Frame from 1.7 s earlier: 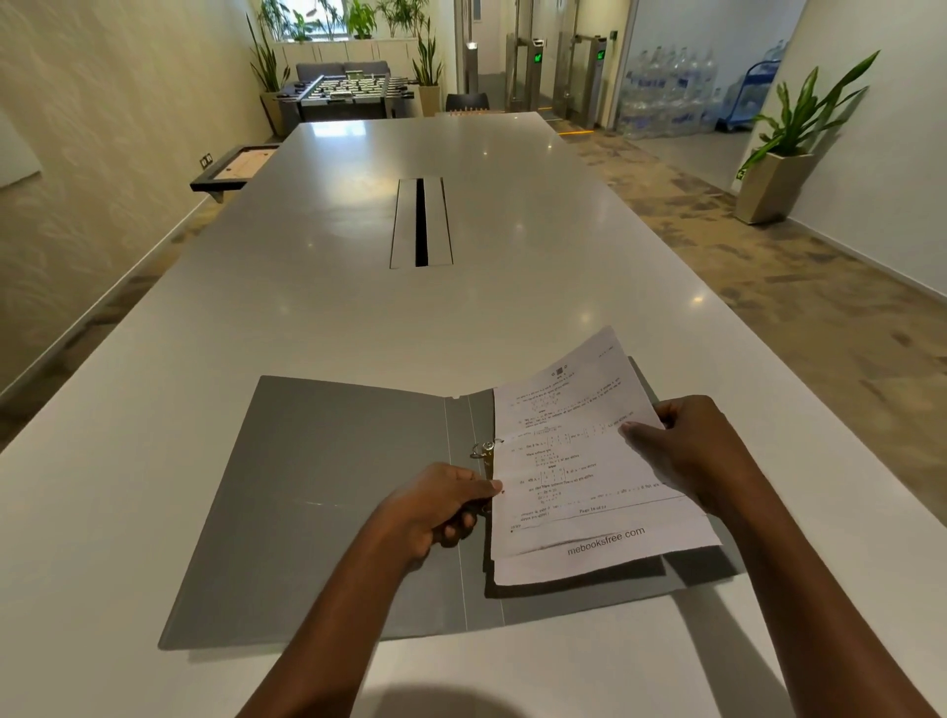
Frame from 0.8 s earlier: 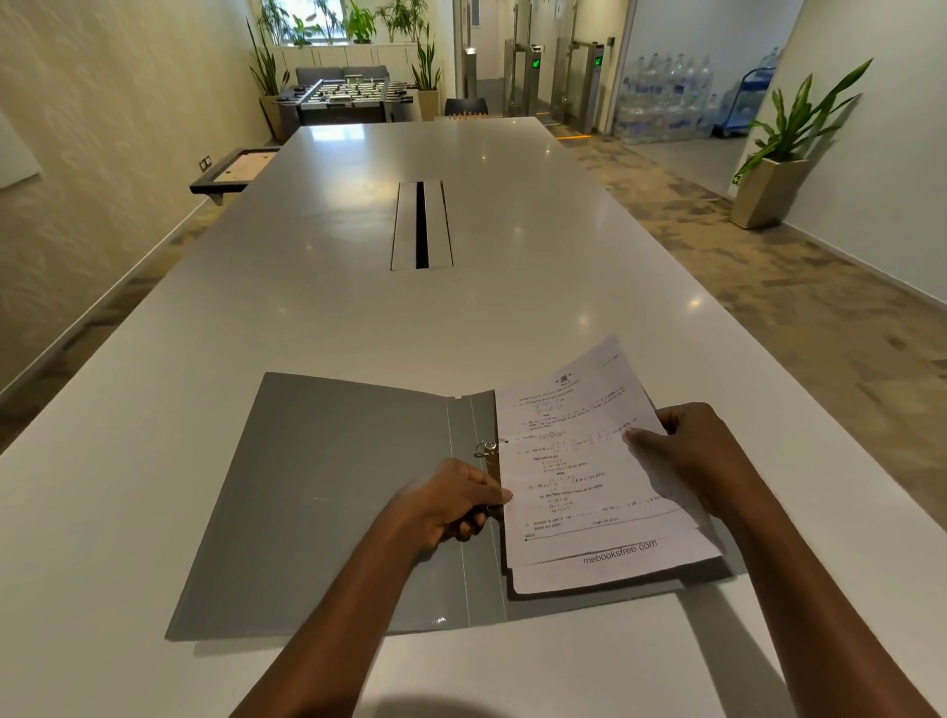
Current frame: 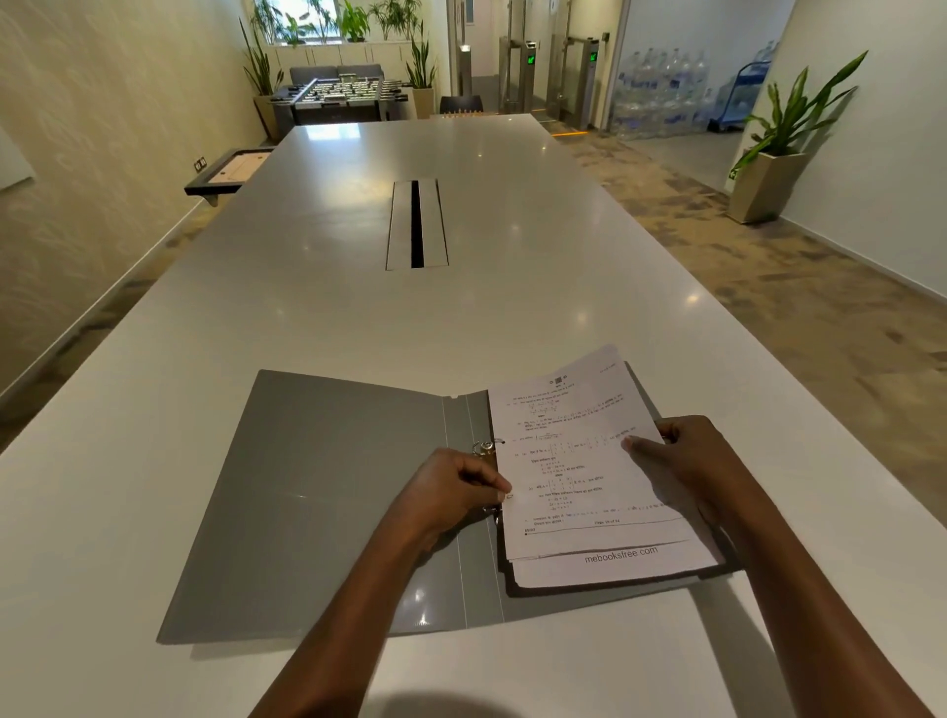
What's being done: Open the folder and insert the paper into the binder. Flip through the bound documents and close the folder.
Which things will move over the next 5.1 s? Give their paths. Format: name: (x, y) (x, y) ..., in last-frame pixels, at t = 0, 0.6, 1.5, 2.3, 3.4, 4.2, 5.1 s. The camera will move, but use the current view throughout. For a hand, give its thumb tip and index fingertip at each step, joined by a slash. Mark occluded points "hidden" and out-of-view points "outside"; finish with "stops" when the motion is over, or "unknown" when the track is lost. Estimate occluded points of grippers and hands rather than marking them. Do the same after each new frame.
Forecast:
stack of printed paper sheets: (584, 474) (581, 480) (572, 485) (583, 480) (583, 480) (572, 489) (560, 477)
left hand: (496, 495)/(503, 493) (507, 508)/(510, 504) (474, 432)/(475, 421) (477, 449)/(479, 445) (479, 444)/(491, 461) (492, 452)/(494, 480) (429, 408)/(441, 443)
right hand: (633, 438)/(626, 442) (628, 454)/(623, 450) (629, 455)/(645, 440) (507, 446)/(498, 442) (507, 449)/(497, 433) (595, 547)/(654, 516) (479, 582)/(480, 501)

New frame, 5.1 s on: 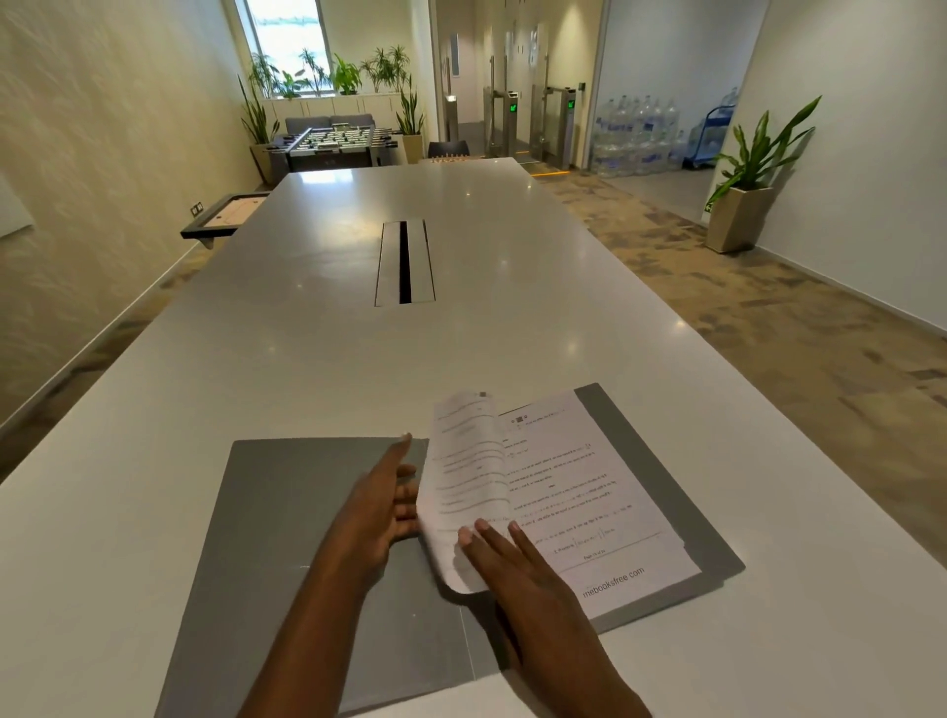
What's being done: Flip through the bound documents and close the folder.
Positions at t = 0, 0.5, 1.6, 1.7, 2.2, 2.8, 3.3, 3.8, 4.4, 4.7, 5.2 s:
stack of printed paper sheets: (540, 500) (505, 509) (508, 499) (502, 505) stops
left hand: (414, 437)/(427, 472) (404, 478)/(397, 468) (392, 475)/(394, 474) (389, 461)/(398, 466) (387, 449)/(393, 446) (391, 463)/(392, 449) (394, 459)/(397, 446) (390, 468)/(393, 455) (388, 463)/(391, 450) (380, 447)/(396, 453) (391, 470)/(396, 454)
right hand: (464, 609)/(462, 526) (576, 560)/(635, 517) (489, 559)/(531, 481) (473, 571)/(503, 495) (459, 606)/(450, 533) (580, 597)/(647, 566) (580, 597)/(624, 557) (600, 523)/(634, 485) (565, 506)/(610, 448) (430, 540)/(418, 474) (379, 585)/(386, 508)

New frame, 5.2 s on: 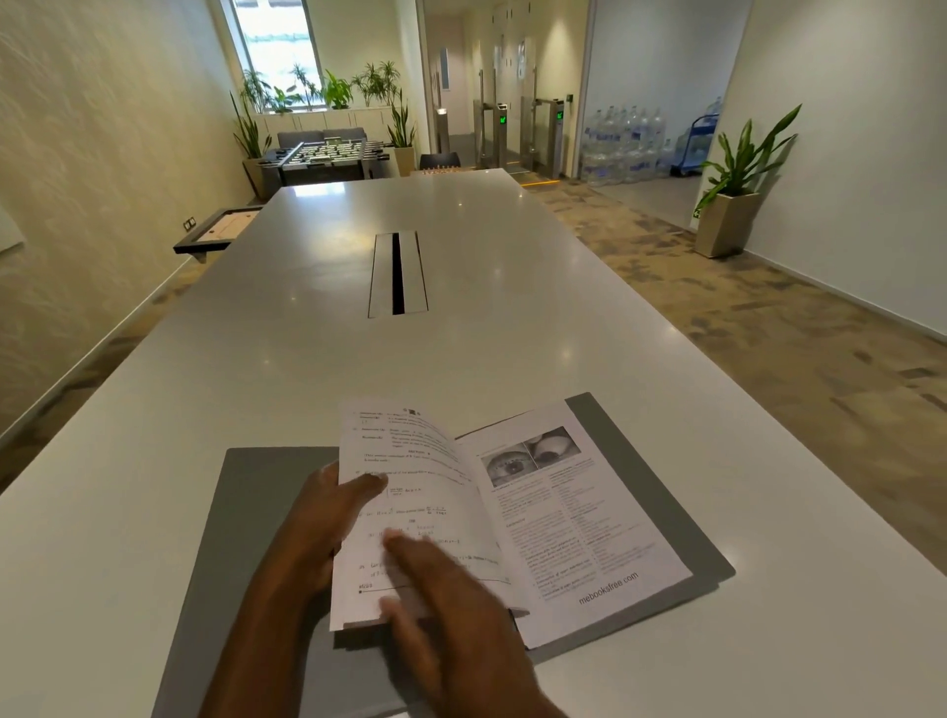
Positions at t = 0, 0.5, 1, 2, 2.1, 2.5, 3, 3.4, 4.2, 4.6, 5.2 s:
grey ring binder: (441, 555) (441, 555) (441, 555) (441, 555) (441, 555) (441, 555) (441, 555) (441, 555) (449, 560) (459, 547) (524, 513)
stack of printed paper sheets: (493, 518) (490, 527) (491, 526) (413, 519) (405, 512) (410, 542) (470, 505) (569, 505) (554, 523) (571, 534) (571, 534)
left hand: (384, 481)/(390, 464) (383, 480)/(386, 463) (382, 481)/(388, 462) (373, 463)/(384, 462) (363, 452)/(381, 461) (368, 482)/(382, 480) (418, 399)/(468, 430) (458, 443)/(474, 452) (239, 506)/(227, 511) (215, 451)/(251, 449) (429, 484)/(434, 444)
right hand: (373, 595)/(379, 518) (625, 586)/(666, 572) (627, 565)/(657, 568) (438, 527)/(444, 506) (380, 563)/(387, 536) (310, 616)/(328, 575) (505, 425)/(488, 429) (578, 408)/(566, 426) (596, 495)/(595, 474) (628, 489)/(635, 476) (625, 490)/(612, 482)

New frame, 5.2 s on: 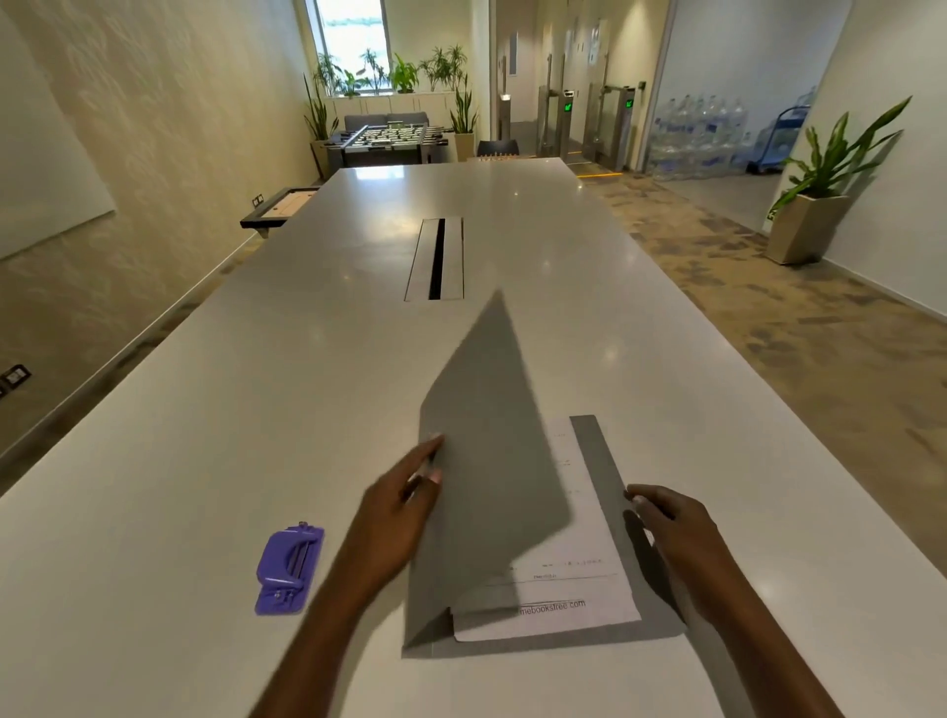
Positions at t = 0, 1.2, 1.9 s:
grey ring binder: (511, 511) (492, 506) (438, 443)
left hand: (433, 470)/(442, 432) (494, 513)/(479, 460) (434, 452)/(433, 409)
right hand: (639, 501)/(627, 492) (516, 529)/(517, 493) (461, 475)/(466, 434)

